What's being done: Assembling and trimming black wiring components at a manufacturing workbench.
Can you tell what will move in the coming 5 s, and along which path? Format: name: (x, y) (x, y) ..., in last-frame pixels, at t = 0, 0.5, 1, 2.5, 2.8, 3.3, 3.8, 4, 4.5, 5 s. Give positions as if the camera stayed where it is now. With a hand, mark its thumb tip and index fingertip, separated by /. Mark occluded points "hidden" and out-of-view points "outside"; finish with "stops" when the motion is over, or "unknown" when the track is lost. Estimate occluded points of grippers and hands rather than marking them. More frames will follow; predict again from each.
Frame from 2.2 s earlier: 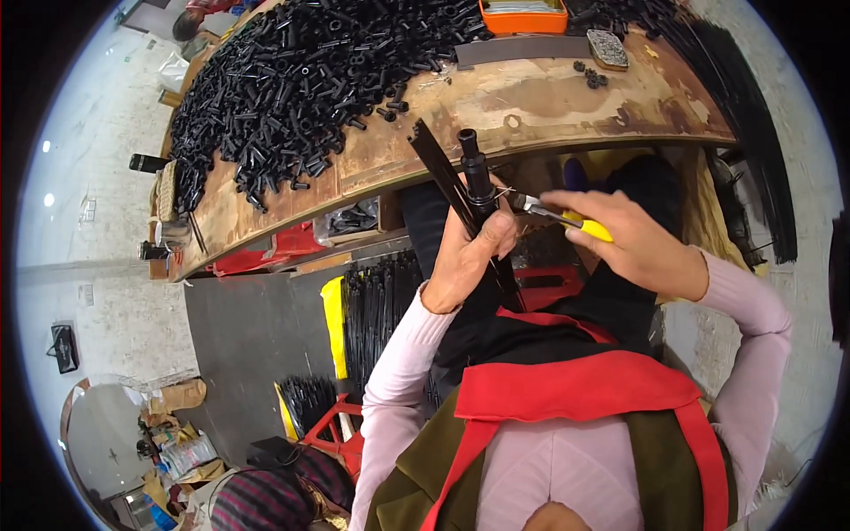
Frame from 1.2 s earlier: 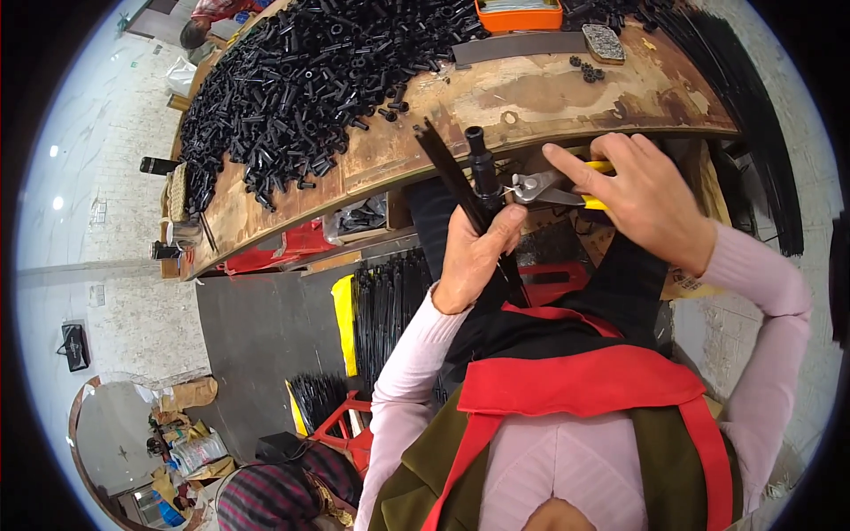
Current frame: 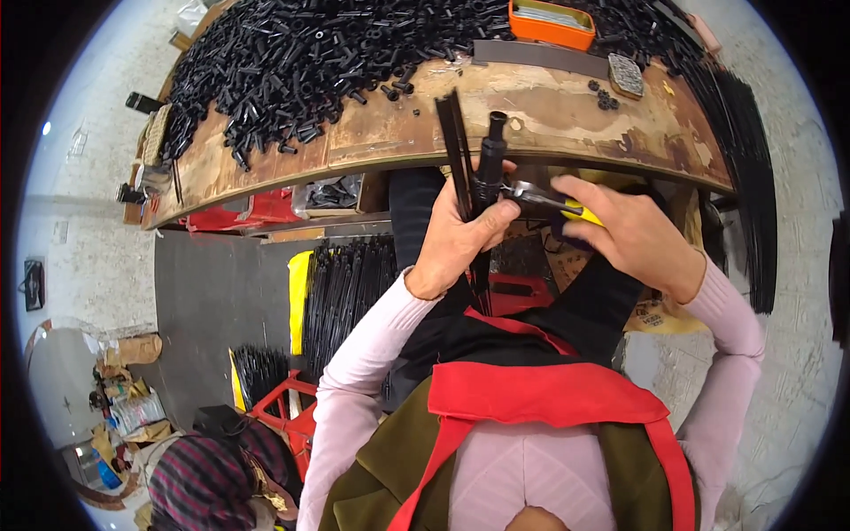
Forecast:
yellow-handled end-cutting pliers: (558, 203) (584, 213) (593, 235) (639, 292) (663, 131) (646, 50) (663, 45) (671, 51) (555, 208) (590, 198)
black umbrella rib assembly: (474, 207) (501, 193) (496, 203) (522, 275) (566, 138) (589, 105) (547, 179) (517, 211) (490, 239) (534, 224)
left hand: (514, 202)/(507, 170) (541, 198)/(543, 172) (539, 211)/(549, 191) (576, 311)/(571, 255) (600, 143)/(582, 129) (610, 111)/(606, 111) (591, 176)/(587, 168) (557, 200)/(559, 196) (470, 201)/(533, 218) (529, 182)/(572, 196)
right hand: (576, 249)/(569, 193) (602, 252)/(588, 220) (619, 266)/(598, 264) (649, 301)/(667, 329) (663, 144)/(665, 134) (659, 60)/(655, 54) (655, 57)/(660, 65) (649, 62)/(651, 72) (547, 228)/(540, 211) (581, 219)/(584, 190)

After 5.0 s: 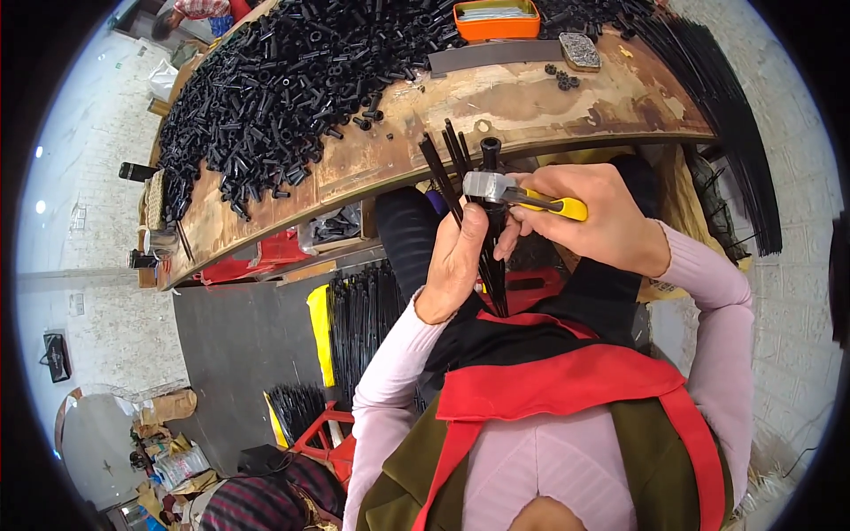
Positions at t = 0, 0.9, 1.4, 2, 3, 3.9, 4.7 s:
yellow-handled end-cutting pliers: (529, 198) (569, 228) (562, 227) (557, 204) (545, 108) stops
black umbrella rib assembly: (483, 234) (431, 235) (456, 243) (453, 207) (622, 226) (519, 244) (563, 134)
left hand: (465, 200)/(519, 198) (404, 202)/(474, 186) (428, 219)/(490, 219) (429, 180)/(487, 185) (441, 220)/(487, 200) (520, 244)/(502, 239) (568, 134)/(561, 125)
right hand: (526, 218)/(524, 191) (544, 244)/(540, 236) (547, 255)/(558, 265) (552, 211)/(552, 207) (764, 236)/(771, 203) (536, 245)/(536, 226) (599, 74)/(592, 68)

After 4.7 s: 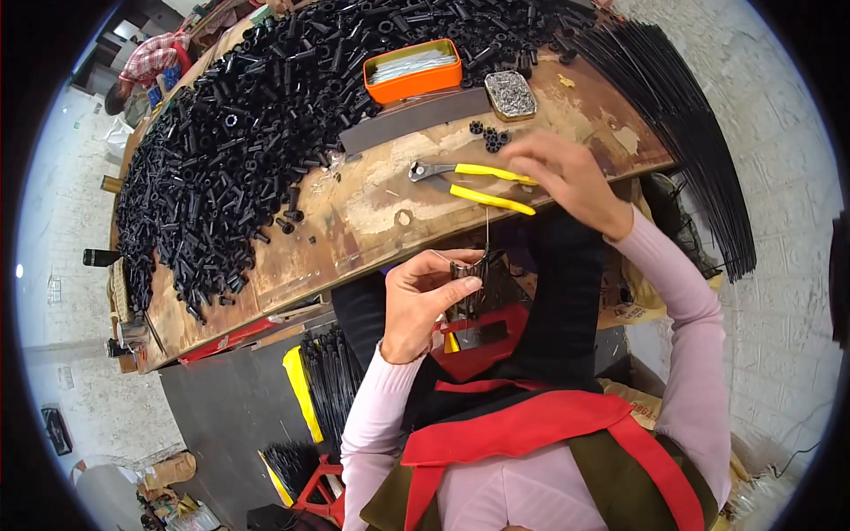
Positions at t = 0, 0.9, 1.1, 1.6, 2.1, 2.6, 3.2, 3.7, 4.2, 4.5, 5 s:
black umbrella rib assembly: (467, 289) (504, 460) (492, 498) (493, 499) (486, 494) (496, 487) (499, 490) (503, 476) (506, 436) (483, 449) (455, 462)
small black notched plastic cap: hidden (545, 444) (530, 488) (532, 480) (528, 473) (534, 475) (521, 481) (542, 457) (542, 398) (515, 432) (487, 452)
left hand: (474, 288)/(465, 277) (527, 462)/(543, 422) (515, 496)/(531, 465) (517, 499)/(534, 470) (512, 492)/(529, 458) (520, 481)/(529, 448) (520, 475)/(524, 450) (535, 454)/(533, 430) (528, 413)/(532, 391) (505, 430)/(501, 414) (469, 446)/(471, 435)
right hand: (520, 177)/(511, 169) (562, 450)/(559, 436) (546, 492)/(540, 481) (549, 483)/(545, 475) (542, 477)/(538, 462) (545, 481)/(543, 465) (536, 481)/(532, 476) (541, 463)/(548, 462) (553, 407)/(552, 397) (526, 440)/(529, 427) (495, 456)/(497, 450)

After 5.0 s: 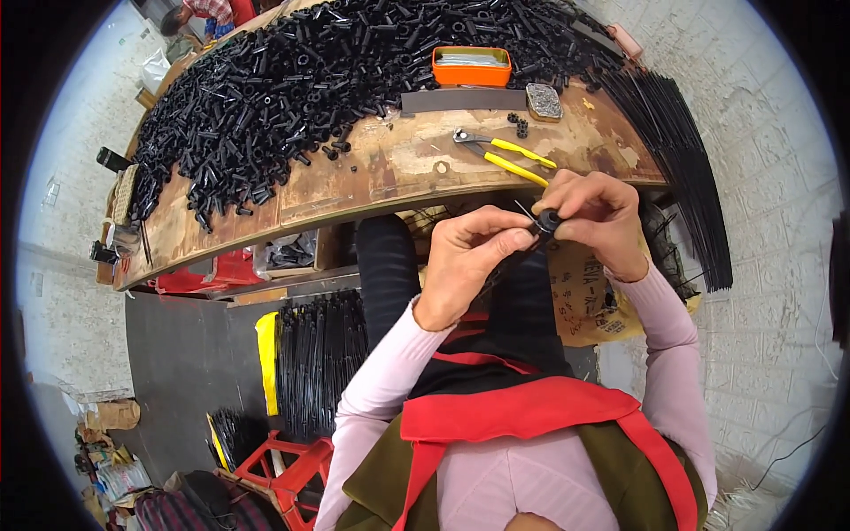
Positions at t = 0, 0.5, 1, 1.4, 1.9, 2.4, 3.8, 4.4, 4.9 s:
yellow-handled end-cutting pliers: (503, 153) (503, 153) (503, 153) (503, 153) (503, 153) (503, 153) (488, 272) (494, 275) (502, 294)
black umbrella rib assembly: (505, 268) (504, 243) (420, 254) (379, 254) (369, 260) (399, 179) (410, 348) (408, 307) (401, 311)
small black notched plastic cap: (549, 220) (534, 193) (365, 163) (315, 167) (314, 170) (373, 120) (391, 291) (388, 255) (391, 269)
left hand: (524, 240)/(526, 228) (514, 224)/(508, 207) (392, 200)/(360, 148) (340, 187)/(321, 155) (314, 181)/(333, 156) (381, 122)/(381, 107) (429, 315)/(439, 263) (427, 279)/(432, 227) (418, 290)/(431, 249)
right hand: (553, 231)/(559, 209) (537, 220)/(550, 199) (422, 255)/(417, 248) (380, 256)/(379, 257) (372, 262)/(377, 255) (482, 150)/(490, 135) (501, 336)/(475, 281) (522, 316)/(499, 276) (513, 347)/(494, 316)

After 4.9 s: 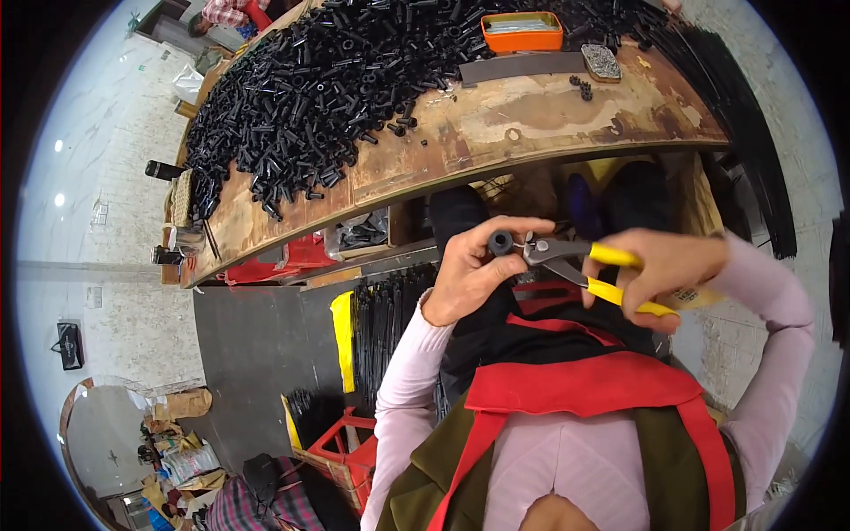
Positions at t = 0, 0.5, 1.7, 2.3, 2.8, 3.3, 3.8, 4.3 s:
yellow-handled end-cutting pliers: (590, 267) (594, 269) (584, 243) (597, 229) (601, 58) (621, 35) (627, 107) (653, 196)
black umbrella rib assembly: (511, 283) (529, 287) (528, 281) (552, 244) (564, 139) (560, 146) (545, 237) (546, 301)
small black notched plastic cap: (501, 243) (523, 240) (524, 227) (544, 199) (556, 109) (558, 115) (536, 176) (569, 236)
left hand: (530, 262)/(534, 223) (553, 264)/(559, 222) (553, 245)/(541, 232) (571, 211)/(567, 187) (561, 104)/(570, 110) (567, 112)/(576, 117) (545, 183)/(555, 152) (561, 240)/(590, 202)
right hand: (613, 316)/(594, 287) (632, 311)/(605, 310) (610, 267)/(604, 270) (620, 231)/(625, 225) (616, 48)/(617, 44) (609, 29)/(611, 34) (617, 118)/(608, 111) (597, 249)/(605, 234)

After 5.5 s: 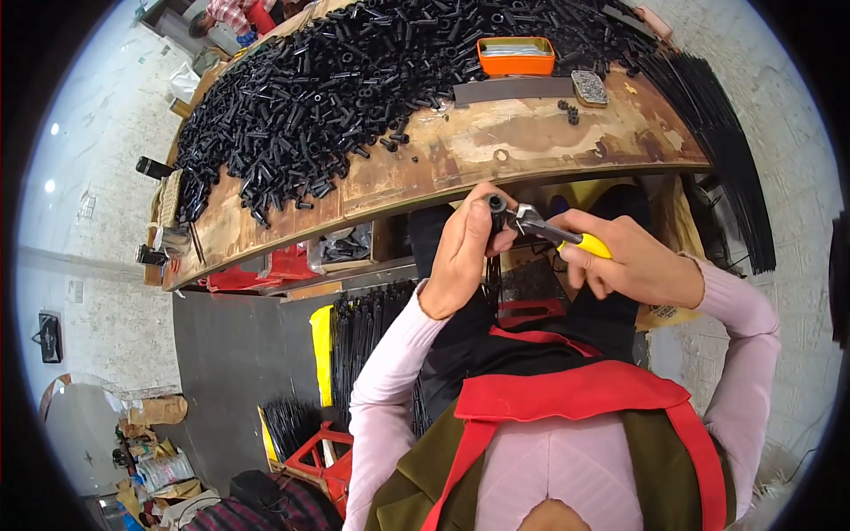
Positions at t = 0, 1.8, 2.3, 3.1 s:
yellow-handled end-cutting pliers: (563, 236) (577, 195) (645, 131) (688, 115)
black umbrella rib assembly: (494, 263) (409, 227) (343, 303) hidden
left hand: (479, 197)/(514, 213) (381, 151)/(432, 152) (337, 300)/(334, 290) (497, 201)/(502, 184)
right hand: (568, 253)/(557, 239) (585, 223)/(575, 200) (649, 148)/(653, 133) (731, 140)/(736, 130)

